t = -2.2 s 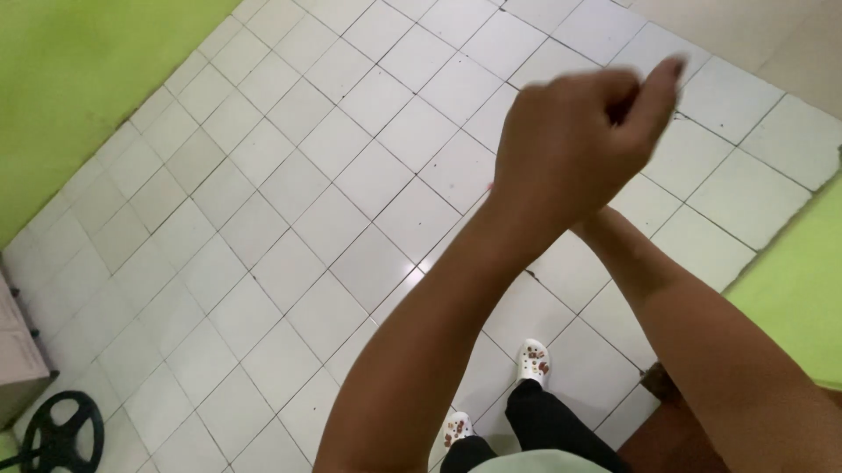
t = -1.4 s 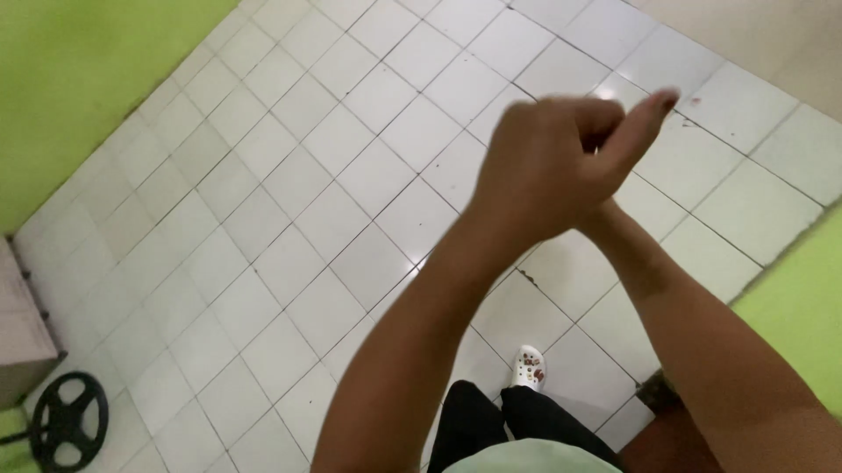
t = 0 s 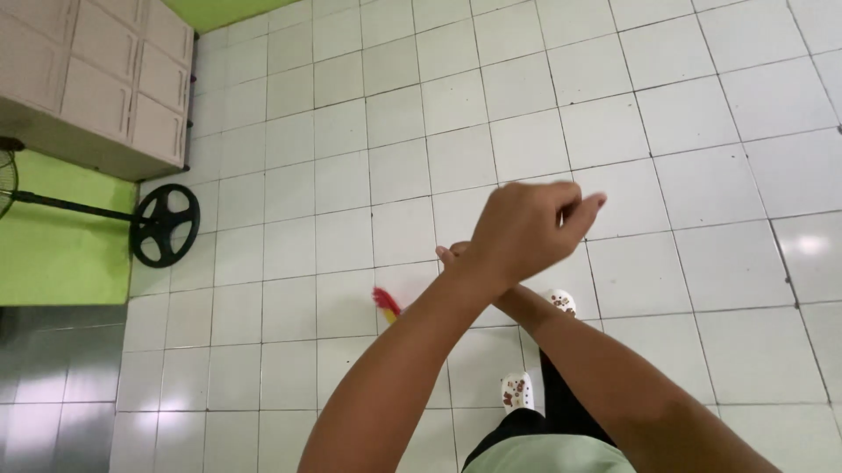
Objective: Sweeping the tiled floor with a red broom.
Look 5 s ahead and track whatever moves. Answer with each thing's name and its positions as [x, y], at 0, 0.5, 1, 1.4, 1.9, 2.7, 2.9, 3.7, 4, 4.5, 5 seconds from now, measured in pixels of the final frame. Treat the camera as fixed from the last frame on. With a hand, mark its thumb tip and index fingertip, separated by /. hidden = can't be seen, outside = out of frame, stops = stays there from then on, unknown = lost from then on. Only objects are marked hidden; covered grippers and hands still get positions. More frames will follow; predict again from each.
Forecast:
red broom with white handle: [387, 305] [728, 64] [375, 89] outside outside outside outside outside outside outside outside
left hand: [606, 194]/[564, 225] [635, 54]/[612, 89] outside outside outside outside outside outside outside outside outside
right hand: [446, 257]/[466, 267] [600, 137]/[607, 134] [431, 64]/[449, 84] [496, 42]/[503, 42] outside outside outside outside outside outside outside

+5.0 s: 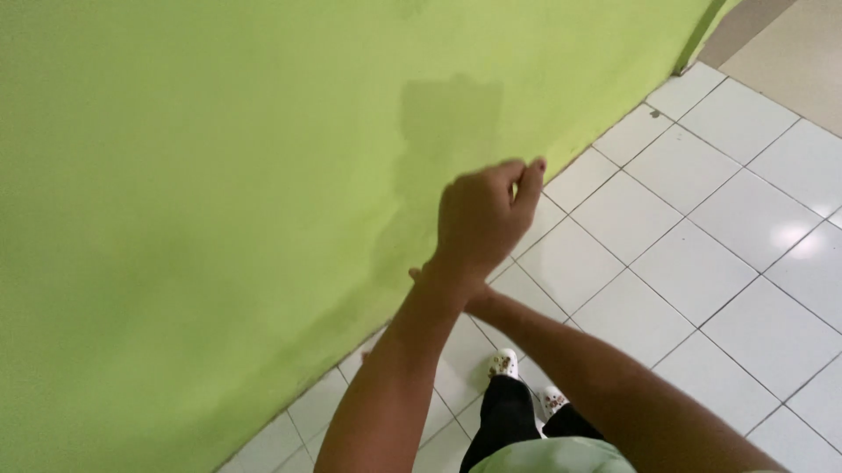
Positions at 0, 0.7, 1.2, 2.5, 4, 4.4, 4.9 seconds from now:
red broom with white handle: [673, 139] outside outside outside outside outside outside
left hand: [541, 161]/[519, 198] outside outside outside outside outside outside
right hand: [413, 276]/[427, 277] [652, 55]/[641, 65] outside outside outside outside outside

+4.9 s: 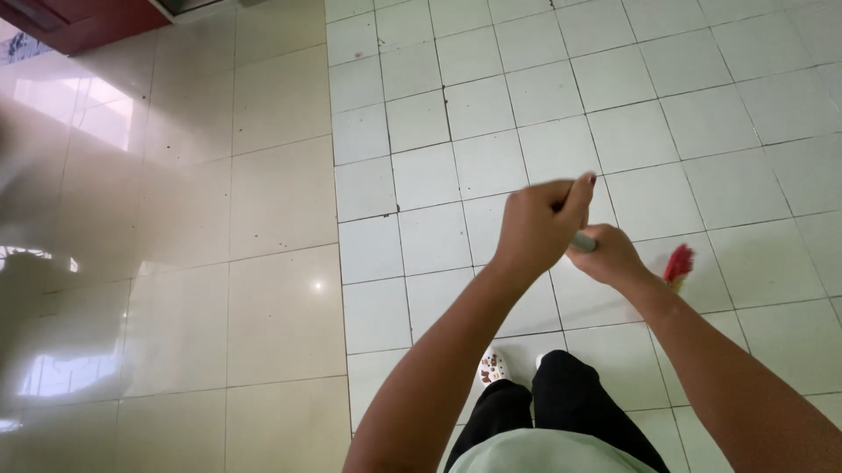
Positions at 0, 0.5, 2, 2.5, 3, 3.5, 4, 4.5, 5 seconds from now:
red broom with white handle: [678, 268] [388, 145] outside outside outside outside outside outside outside
left hand: [594, 174]/[573, 223] [623, 125]/[581, 151] outside outside outside outside outside outside outside
right hand: [563, 243]/[575, 251] [462, 169]/[466, 170] [528, 3]/[537, 11] outside outside outside outside outside outside

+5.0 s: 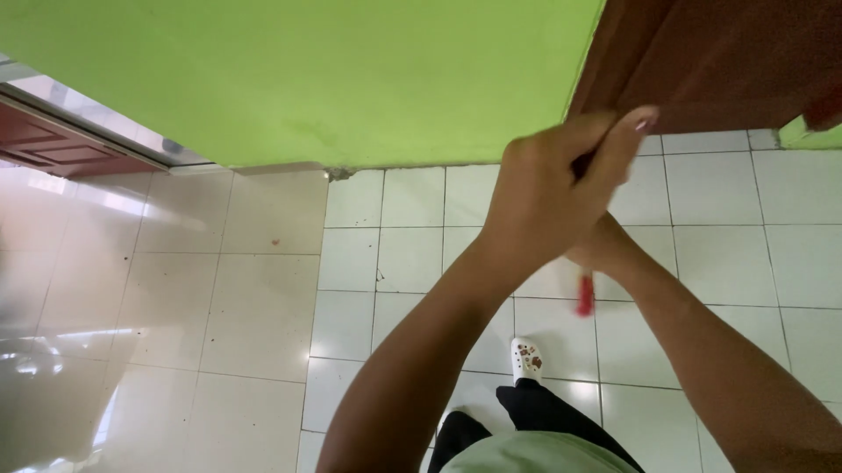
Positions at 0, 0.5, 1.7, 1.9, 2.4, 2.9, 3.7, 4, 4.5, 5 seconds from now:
red broom with white handle: [585, 292] [395, 178] [430, 63] [347, 50] [484, 84] [199, 91] [112, 106] [160, 44] [102, 97] [313, 155]
left hand: [643, 139]/[615, 184] [523, 141]/[499, 166] [527, 3]/[507, 35] outside outside/[390, 7] [295, 22]/[302, 57] outside/[176, 45] outside [121, 44]/[153, 61] [55, 105]/[115, 123]
right hand: [534, 232]/[540, 229] [417, 190]/[423, 190] [430, 80]/[432, 87] [401, 65]/[402, 64] [436, 107]/[443, 104] [262, 118]/[255, 102] [191, 137]/[191, 139] [143, 60]/[149, 80] [176, 142]/[175, 138] [294, 230]/[293, 230]

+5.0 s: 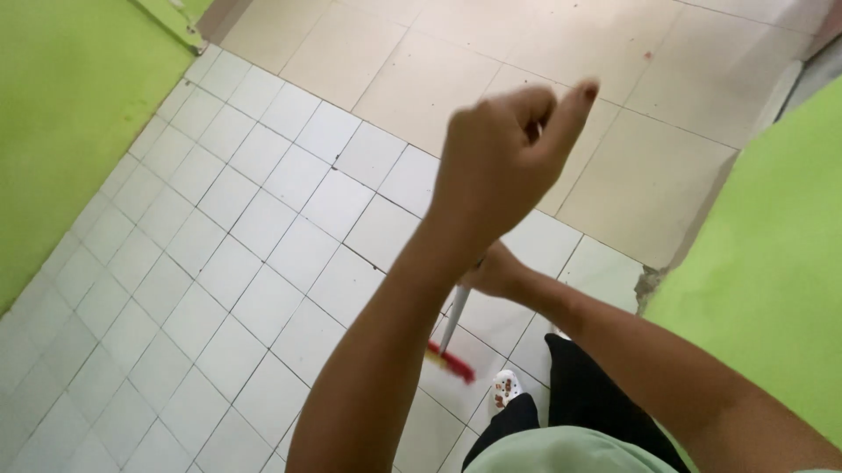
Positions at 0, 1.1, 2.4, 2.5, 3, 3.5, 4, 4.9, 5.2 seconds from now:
red broom with white handle: [445, 356] [406, 178] [297, 22] outside [162, 52] outside [58, 29] outside outside
left hand: [588, 92]/[547, 159] outside/[489, 25] outside/[250, 23] outside/[229, 8] outside outside outside outside outside
right hand: [448, 261]/[448, 260] [425, 168]/[415, 160] [309, 90]/[314, 89] [294, 77]/[298, 77] [207, 65]/[210, 69] [199, 14]/[202, 12] [118, 37]/[124, 41] outside outside

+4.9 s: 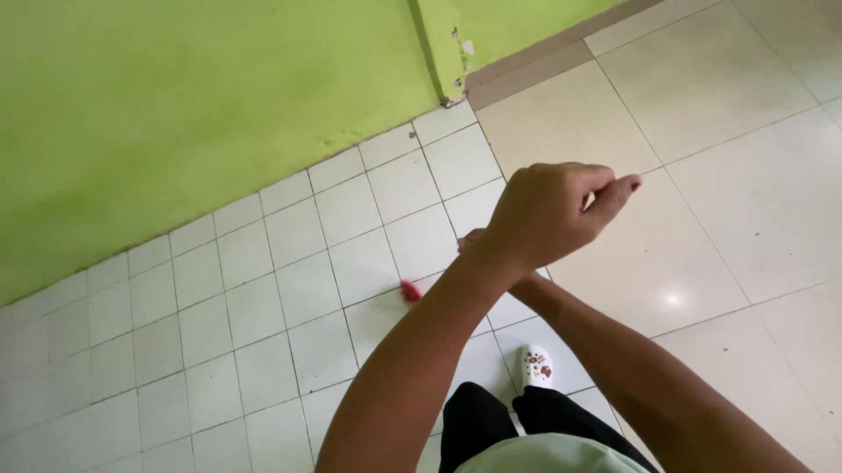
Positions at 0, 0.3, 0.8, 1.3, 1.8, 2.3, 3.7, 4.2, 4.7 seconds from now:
red broom with white handle: [410, 292] [578, 163] [292, 164] outside hidden hidden hidden outside outside
left hand: [634, 173]/[587, 208] [538, 104]/[534, 135] outside outside outside outside outside outside outside
right hand: [460, 244]/[468, 253] [527, 171]/[533, 177] [336, 122]/[338, 113] [450, 57]/[457, 63] outside outside outside outside outside

